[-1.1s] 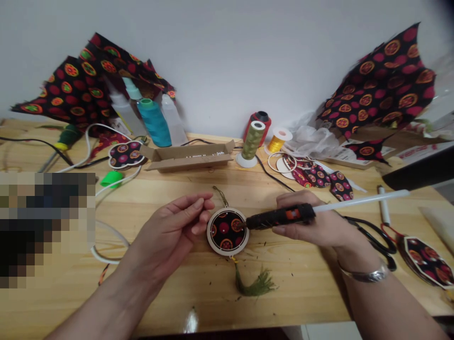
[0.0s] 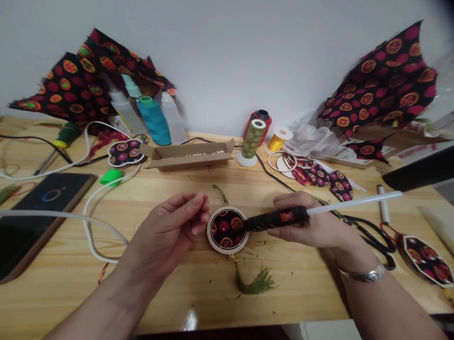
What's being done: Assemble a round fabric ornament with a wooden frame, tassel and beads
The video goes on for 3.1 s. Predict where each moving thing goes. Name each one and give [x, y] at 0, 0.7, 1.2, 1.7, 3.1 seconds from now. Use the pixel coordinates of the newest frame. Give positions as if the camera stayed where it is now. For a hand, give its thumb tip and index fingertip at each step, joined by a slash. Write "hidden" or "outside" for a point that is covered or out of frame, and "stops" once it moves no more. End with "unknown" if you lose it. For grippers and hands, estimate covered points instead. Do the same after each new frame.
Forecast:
black hot glue gun: [281, 218] [281, 219] [282, 219] [283, 218] [305, 181]
left hand: [209, 200]/[205, 202] [217, 205]/[206, 212] [219, 205]/[210, 215] [224, 211]/[225, 210] [223, 228]/[237, 225]
right hand: [270, 230]/[279, 229] [269, 231]/[284, 232] [271, 230]/[288, 231] [271, 231]/[287, 231] [305, 178]/[292, 185]

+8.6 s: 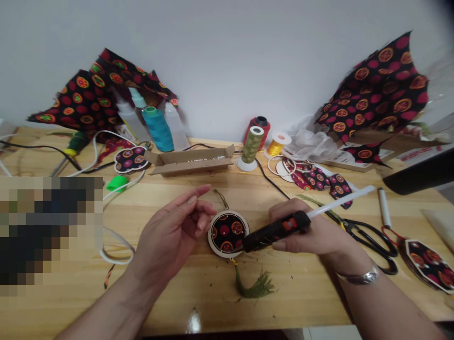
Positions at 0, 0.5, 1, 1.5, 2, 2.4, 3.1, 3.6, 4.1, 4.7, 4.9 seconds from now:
black hot glue gun: [281, 230] [299, 197] [312, 184] stops
left hand: [198, 198]/[208, 189] [213, 203]/[212, 213] [227, 223]/[230, 215] [223, 244]/[227, 229] [230, 243]/[233, 246] [232, 251]/[239, 246] [215, 256]/[231, 247] [214, 259]/[231, 252] [213, 254]/[231, 247] [144, 129]/[175, 129] [136, 107]/[172, 120]
right hand: [273, 248]/[286, 241] [307, 203]/[290, 204] [324, 187]/[303, 200] [324, 188]/[303, 201] [325, 188]/[302, 197] [323, 189]/[300, 193] [324, 187]/[302, 196] [321, 187]/[300, 195] [321, 187]/[300, 193] [318, 186]/[298, 194] [322, 186]/[302, 197]

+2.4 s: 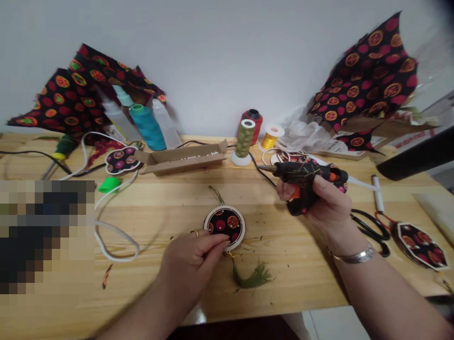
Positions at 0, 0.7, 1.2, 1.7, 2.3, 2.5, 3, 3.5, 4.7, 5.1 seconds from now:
black hot glue gun: [304, 177] [305, 174] [302, 174] [302, 175] [302, 176] [303, 176] [302, 178] [304, 178] [286, 182] [260, 199]
left hand: [228, 244]/[235, 240] [211, 250]/[227, 241] [211, 254]/[227, 246] [209, 249]/[227, 241] [129, 127]/[162, 126] [117, 104]/[159, 117] [137, 86]/[180, 104] [130, 71]/[165, 78] [232, 250]/[217, 189] [229, 254]/[214, 190]
right hand: [313, 178]/[291, 184] [314, 176]/[294, 187] [311, 176]/[292, 185] [311, 177]/[292, 184] [308, 176]/[290, 185] [311, 175]/[293, 188] [309, 179]/[290, 189] [308, 178]/[292, 186] [272, 197]/[267, 188] [266, 206]/[262, 199]

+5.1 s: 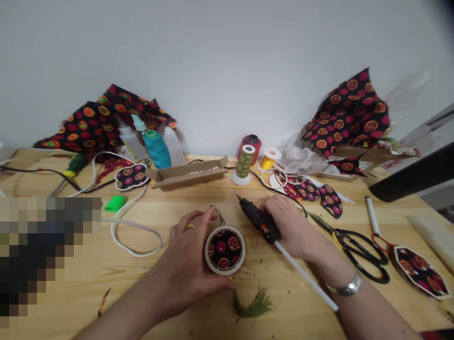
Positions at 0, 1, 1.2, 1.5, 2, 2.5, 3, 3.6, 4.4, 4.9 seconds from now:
black hot glue gun: [260, 220] [265, 230] stops
round wood-framed fabric ornament with green tassel: [225, 250] [223, 252] [223, 252] [223, 252] [222, 253] [229, 229] [237, 210] [238, 210] [239, 206] [231, 200]
left hand: [230, 279]/[217, 211] [198, 226]/[196, 213] [188, 236]/[192, 227] [181, 243]/[194, 239] [185, 246]/[194, 236] [223, 226]/[236, 218] [228, 201]/[236, 197] [227, 204]/[235, 198] [239, 220]/[232, 197] [234, 212]/[224, 193]
right hand: [267, 228]/[262, 220] [246, 270]/[237, 229] [239, 274]/[238, 232] [219, 277]/[234, 225] [219, 265]/[231, 220] [226, 243]/[249, 183] [237, 213]/[256, 170] [245, 189]/[241, 202] [247, 185]/[243, 200] [244, 197]/[239, 206]

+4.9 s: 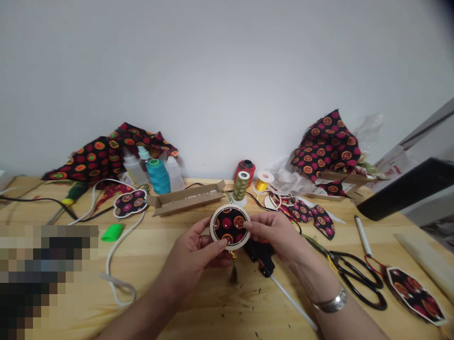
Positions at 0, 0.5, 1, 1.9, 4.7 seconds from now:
round wood-framed fabric ornament with green tassel: [231, 227] [231, 227] [228, 230] [230, 242] [227, 236]
right hand: [243, 224]/[238, 231] [242, 223]/[239, 232] [240, 226]/[234, 230] [230, 230]/[230, 232] [236, 285]/[237, 297]

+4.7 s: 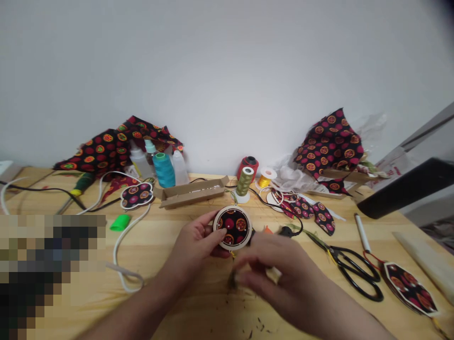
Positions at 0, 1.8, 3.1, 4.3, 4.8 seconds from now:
right hand: [243, 271]/[243, 282] [271, 224]/[266, 233] unknown

